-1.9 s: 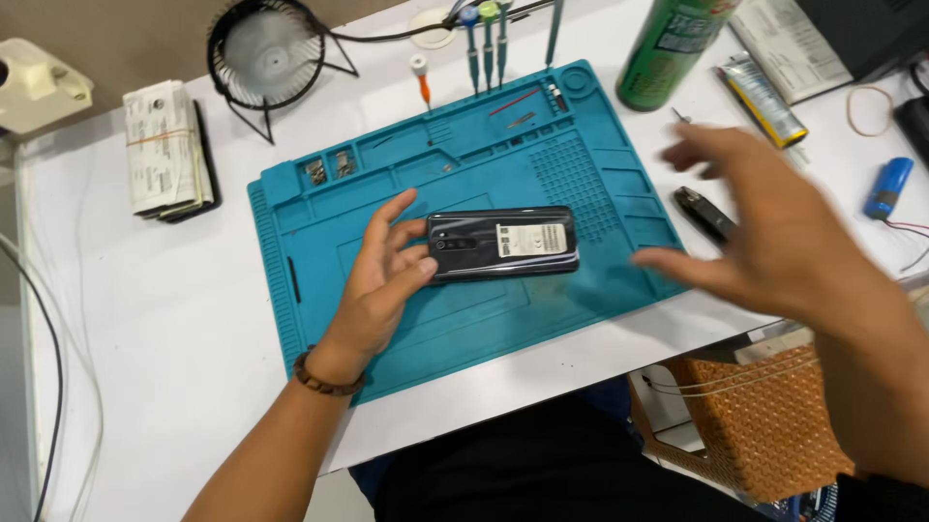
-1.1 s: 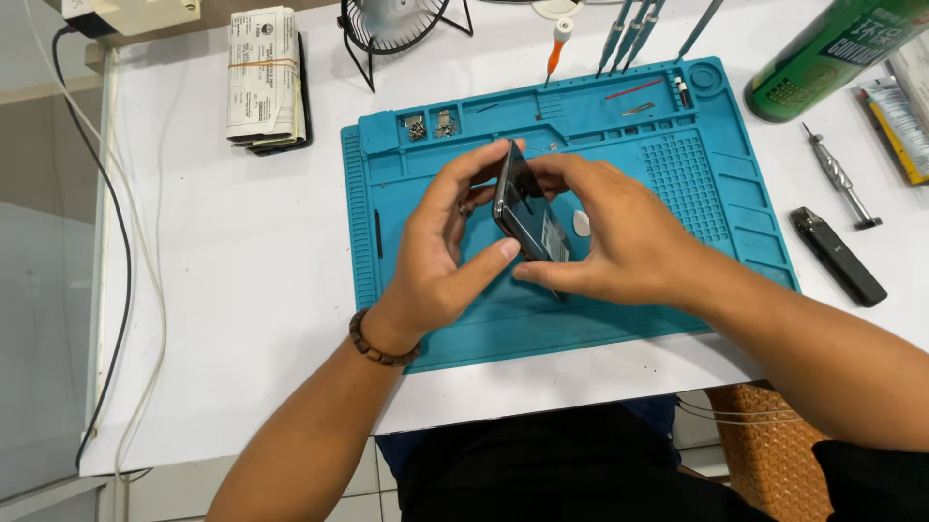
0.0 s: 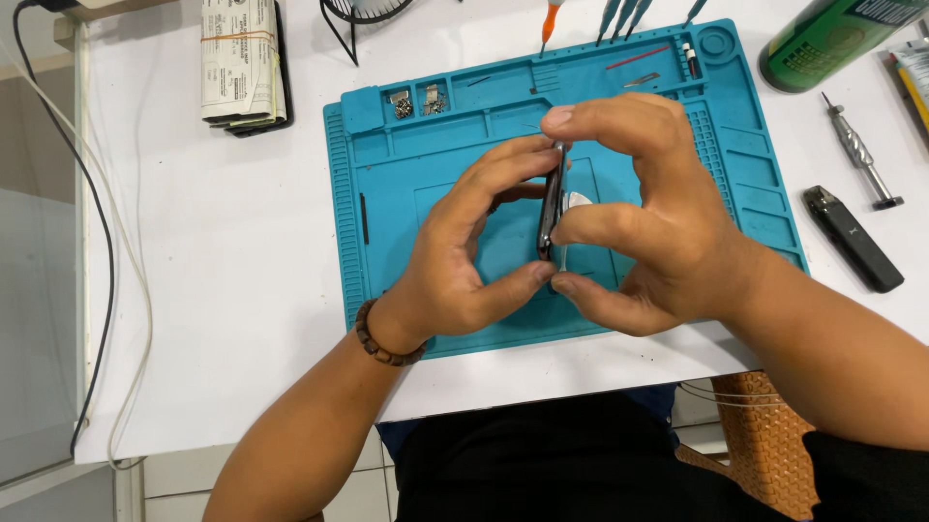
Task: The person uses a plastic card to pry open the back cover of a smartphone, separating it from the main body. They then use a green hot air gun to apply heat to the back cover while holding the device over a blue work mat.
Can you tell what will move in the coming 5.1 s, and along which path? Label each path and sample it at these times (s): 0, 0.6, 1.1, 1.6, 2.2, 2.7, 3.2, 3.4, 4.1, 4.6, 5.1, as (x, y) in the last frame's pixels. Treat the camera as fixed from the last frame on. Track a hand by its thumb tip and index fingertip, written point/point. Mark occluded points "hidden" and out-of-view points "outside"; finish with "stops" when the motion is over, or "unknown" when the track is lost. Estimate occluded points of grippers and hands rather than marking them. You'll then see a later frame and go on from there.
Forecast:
black smartphone: (553, 203) (572, 223) (578, 226) (581, 228) (581, 230) (576, 231) (544, 203) (547, 203) (534, 234) (515, 201) (487, 188)
left hand: (548, 261)/(551, 161) (555, 276)/(570, 183) (563, 283)/(574, 196) (562, 286)/(573, 196) (561, 286)/(579, 200) (563, 286)/(574, 192) (535, 246)/(500, 143) (539, 254)/(495, 143) (510, 192)/(569, 225) (469, 164)/(543, 158) (438, 151)/(515, 143)
right hand: (558, 267)/(560, 239) (562, 279)/(575, 261) (570, 283)/(567, 269) (573, 287)/(577, 279) (574, 284)/(571, 278) (570, 289)/(579, 272) (550, 284)/(548, 121) (556, 252)/(554, 122) (593, 214)/(524, 199) (798, 282)/(840, 256) (772, 225)/(880, 166)

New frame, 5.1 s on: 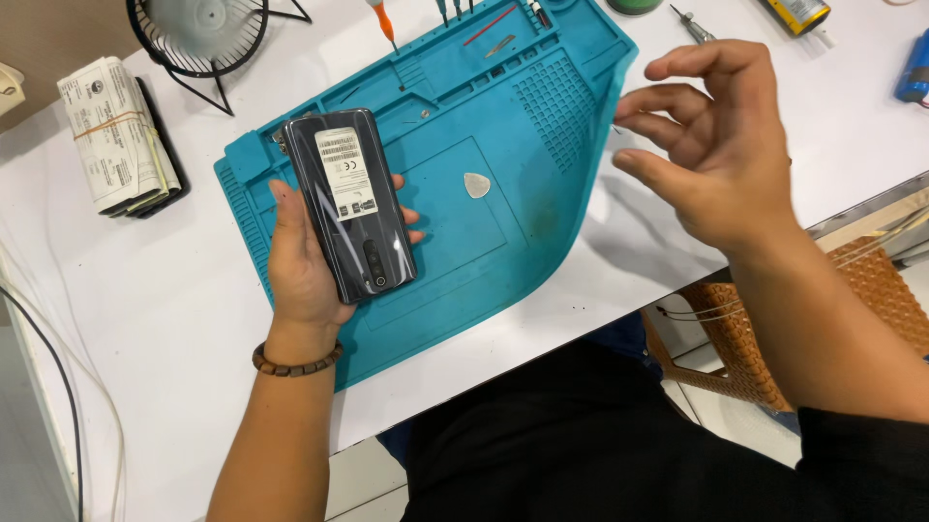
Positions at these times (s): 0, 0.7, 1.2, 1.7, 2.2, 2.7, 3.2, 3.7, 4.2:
black smartphone: (351, 204) (360, 211) (322, 208) (313, 203) (287, 191) (294, 191) (299, 195) (313, 195) (326, 199)
white plastic card with orange and blue logo: hidden hidden (634, 265) (709, 154) (414, 187) (439, 194) (444, 188) (448, 175) (451, 166)
left hand: (278, 189)/(371, 153) (292, 191)/(380, 158) (227, 201)/(334, 155) (236, 199)/(310, 141) (224, 191)/(300, 150) (240, 197)/(306, 150) (268, 192)/(300, 152) (305, 193)/(312, 156) (321, 194)/(326, 166)
right hand: (619, 158)/(683, 76) (622, 182)/(640, 194) (623, 310)/(630, 284) (739, 165)/(747, 152) (388, 237)/(392, 239) (405, 240)/(411, 250) (408, 230)/(414, 237) (413, 219)/(412, 219) (417, 207)/(426, 220)

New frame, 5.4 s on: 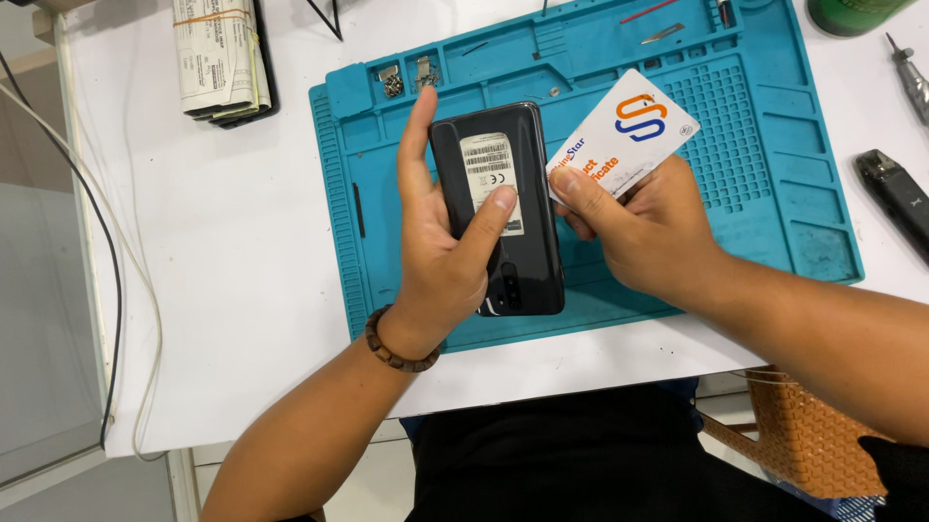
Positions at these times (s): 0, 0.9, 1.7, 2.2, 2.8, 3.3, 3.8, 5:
black smartphone: (498, 209) (515, 227) (519, 244) (532, 259) (529, 260) (518, 253) (511, 259) (505, 256)
white plastic card with orange and blue logo: (621, 141) (645, 107) (628, 102) (614, 123) (613, 127) (573, 105) (566, 116) (560, 115)
green spray can: (856, 15) (856, 15) (856, 15) (856, 15) (856, 15) outside outside outside
left hand: (505, 190)/(425, 97) (531, 208)/(482, 117) (537, 222)/(517, 134) (559, 242)/(545, 156) (548, 231)/(547, 190) (537, 216)/(535, 167) (522, 224)/(530, 172) (518, 221)/(522, 171)
right hand: (558, 176)/(559, 195) (576, 139)/(571, 165) (574, 150)/(575, 150) (567, 165)/(561, 162) (563, 166)/(559, 161) unknown

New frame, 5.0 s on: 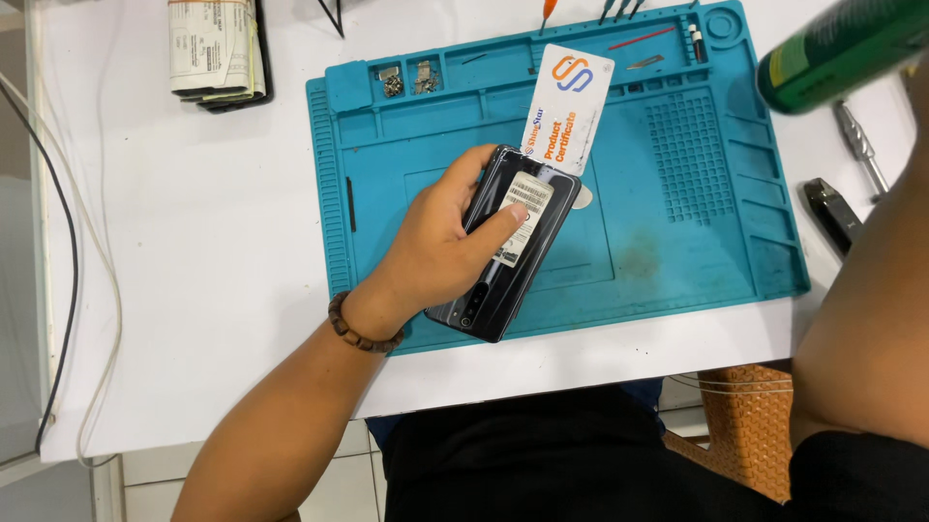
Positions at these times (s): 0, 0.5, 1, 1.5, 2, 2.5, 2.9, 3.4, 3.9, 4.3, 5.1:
black smartphone: (505, 242) (505, 245) (496, 243) (491, 239) (516, 257) (507, 253) (500, 249) (481, 115) (430, 124) (421, 130) (424, 135)
white plastic card with orange and blue logo: (566, 110) (569, 115) (556, 110) (548, 93) (559, 111) (552, 117) (550, 113) (638, 60) (589, 114) (580, 129) (575, 144)
green spray can: (849, 48) (828, 33) (839, 17) (798, 40) stops
left hand: (522, 207)/(525, 163) (522, 213)/(527, 166) (509, 204)/(518, 160) (505, 201)/(509, 159) (538, 229)/(540, 188) (526, 222)/(534, 181) (523, 222)/(513, 157) (413, 126)/(424, 89) (435, 138)/(397, 90) (444, 144)/(378, 86) (450, 151)/(387, 85)
right hand: (896, 35)/(905, 20) outside/(906, 23) (856, 9)/(848, 28) (535, 134)/(529, 120) (540, 158)/(534, 141) (538, 161)/(531, 141) (539, 170)/(529, 139) (589, 91)/(590, 77) (536, 155)/(527, 148) (530, 177)/(532, 182) (533, 188)/(532, 188)

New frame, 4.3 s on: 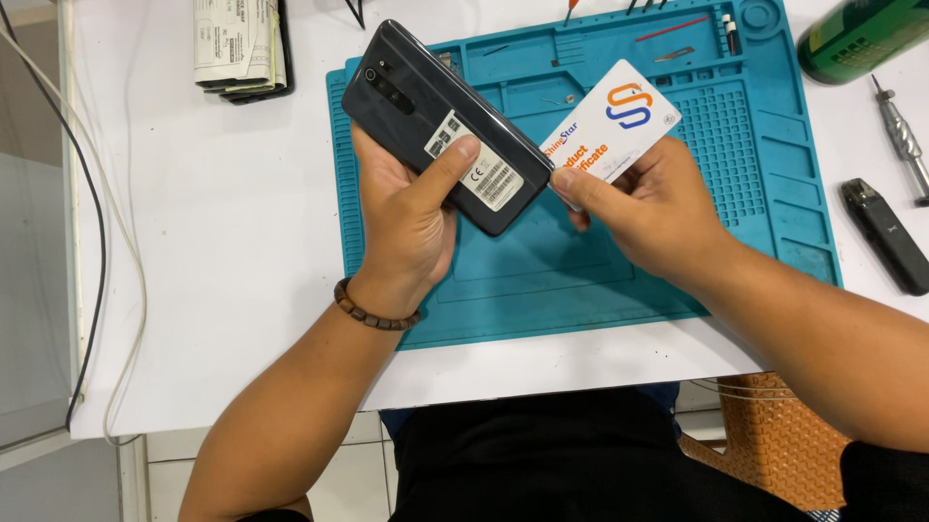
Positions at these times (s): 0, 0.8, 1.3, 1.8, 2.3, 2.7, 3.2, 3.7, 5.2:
black smartphone: (447, 128) (450, 132) (446, 138) (438, 134) (443, 137) (463, 149) (466, 152) (464, 153) (475, 161)
white plastic card with orange and blue logo: (610, 128) (603, 143) (598, 159) (594, 174) (588, 170) (595, 157) (598, 168) (596, 180) (602, 182)
left hand: (470, 142)/(404, 82) (476, 149)/(414, 81) (476, 148)/(436, 101) (473, 146)/(416, 90) (478, 150)/(426, 96) (499, 163)/(452, 115) (503, 171)/(457, 113) (503, 169)/(458, 116) (510, 178)/(468, 118)
right hand: (557, 177)/(558, 181) (558, 187)/(557, 187) (550, 202)/(536, 196) (542, 195)/(557, 229) (539, 195)/(548, 224) (546, 190)/(542, 207) (549, 198)/(547, 212) (539, 189)/(571, 231) (541, 190)/(560, 231)

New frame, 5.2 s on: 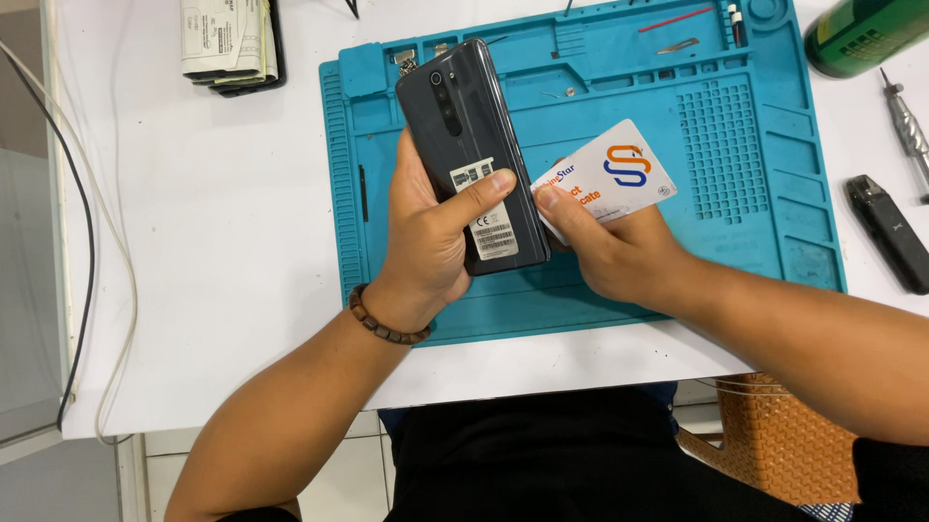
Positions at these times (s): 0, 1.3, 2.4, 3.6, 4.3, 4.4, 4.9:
black smartphone: (473, 157) (473, 159) (474, 158) (476, 161) (469, 131) (477, 106) (494, 98)
white plastic card with orange and blue logo: (604, 178) (601, 178) (602, 173) (603, 178) (587, 165) (601, 128) (610, 103)
left hand: (509, 175)/(466, 112) (508, 174)/(467, 115) (508, 174)/(467, 114) (511, 174)/(470, 113) (509, 149)/(459, 86) (515, 132)/(466, 69) (534, 120)/(486, 49)
right hand: (541, 187)/(561, 229) (542, 186)/(562, 229) (546, 183)/(544, 220) (549, 182)/(561, 218) (531, 167)/(538, 195) (537, 147)/(539, 176) (553, 119)/(554, 150)

